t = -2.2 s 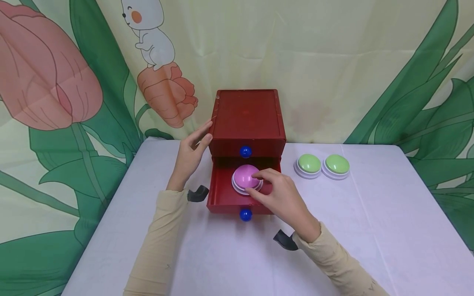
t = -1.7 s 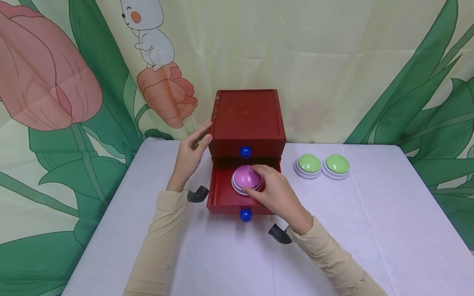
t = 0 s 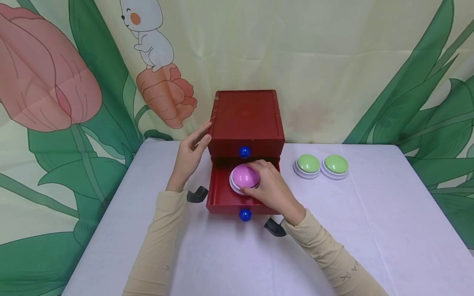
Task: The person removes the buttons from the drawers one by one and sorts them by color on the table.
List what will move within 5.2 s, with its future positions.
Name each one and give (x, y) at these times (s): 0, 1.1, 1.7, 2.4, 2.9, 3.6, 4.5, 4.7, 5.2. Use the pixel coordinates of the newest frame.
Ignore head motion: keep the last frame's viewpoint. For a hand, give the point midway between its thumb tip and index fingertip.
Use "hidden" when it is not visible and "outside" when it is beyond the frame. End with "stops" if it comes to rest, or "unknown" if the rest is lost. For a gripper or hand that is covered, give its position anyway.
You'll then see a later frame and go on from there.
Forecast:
pink button with white base: (244, 178) (262, 174) (271, 171) (287, 171) (297, 170) (306, 176) (310, 186) stops
right hand: (245, 178) (264, 175) (275, 171) (292, 172) (302, 170) (311, 176) (316, 185) stops

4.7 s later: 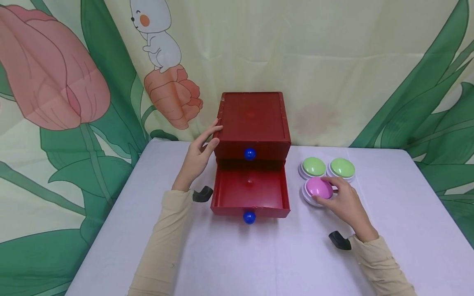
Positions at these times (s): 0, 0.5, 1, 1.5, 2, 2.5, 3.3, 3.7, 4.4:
right hand: (322, 189) (321, 191) (322, 192) (321, 185) (316, 184) (308, 187) (290, 197) (278, 206) (265, 217)

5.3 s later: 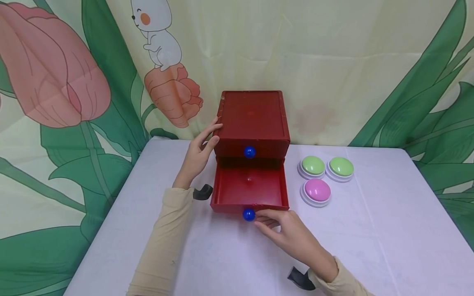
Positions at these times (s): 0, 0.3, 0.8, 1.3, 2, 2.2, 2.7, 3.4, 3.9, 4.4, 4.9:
red drawer with blue knob: (250, 188) (250, 188) (250, 188) (250, 188) (250, 187) (250, 186) (250, 183) (250, 180) stops
right hand: (256, 224) (254, 224) (250, 223) (250, 221) (250, 219) (250, 218) (251, 213) (251, 208) (251, 207) (252, 205) (251, 202)

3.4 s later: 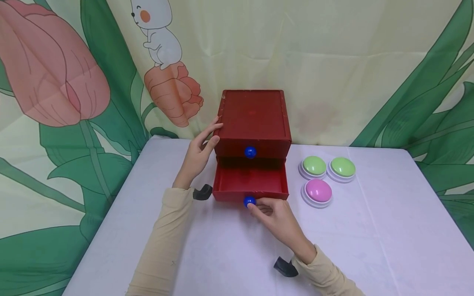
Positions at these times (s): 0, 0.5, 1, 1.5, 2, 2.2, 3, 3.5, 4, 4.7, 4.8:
red drawer with blue knob: (250, 181) (250, 180) (251, 179) (251, 178) (251, 176) (251, 175) (250, 173) (251, 171) stops
right hand: (252, 209) (252, 208) (252, 206) (252, 203) (251, 199) (251, 198) (250, 191) (251, 185) (251, 180) (251, 176) (251, 175)

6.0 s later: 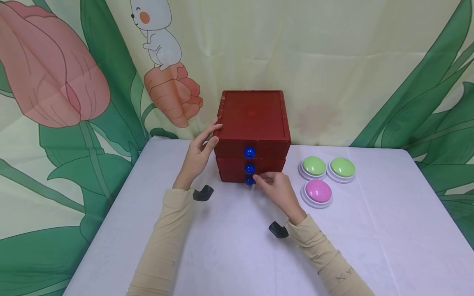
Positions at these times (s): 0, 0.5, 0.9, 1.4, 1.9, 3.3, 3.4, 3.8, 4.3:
red drawer with blue knob: (249, 178) (249, 178) (249, 177) (249, 178) (249, 178) (249, 182) (249, 183) (249, 184) (249, 188)
right hand: (256, 179) (255, 183) (252, 184) (251, 185) (251, 186) (250, 193) (250, 194) (250, 197) (250, 202)

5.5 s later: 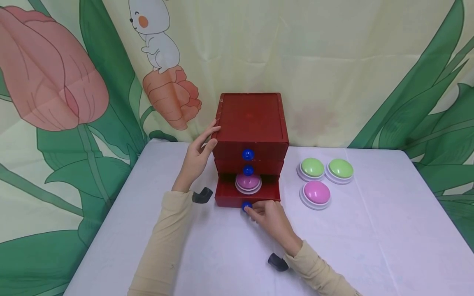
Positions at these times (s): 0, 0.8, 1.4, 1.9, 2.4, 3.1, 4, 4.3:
red drawer with blue knob: (247, 195) (248, 201) (247, 202) (248, 203) stops
right hand: (249, 213) (249, 222) (249, 226) (248, 226) (249, 225) (252, 214) (252, 197) (250, 195)

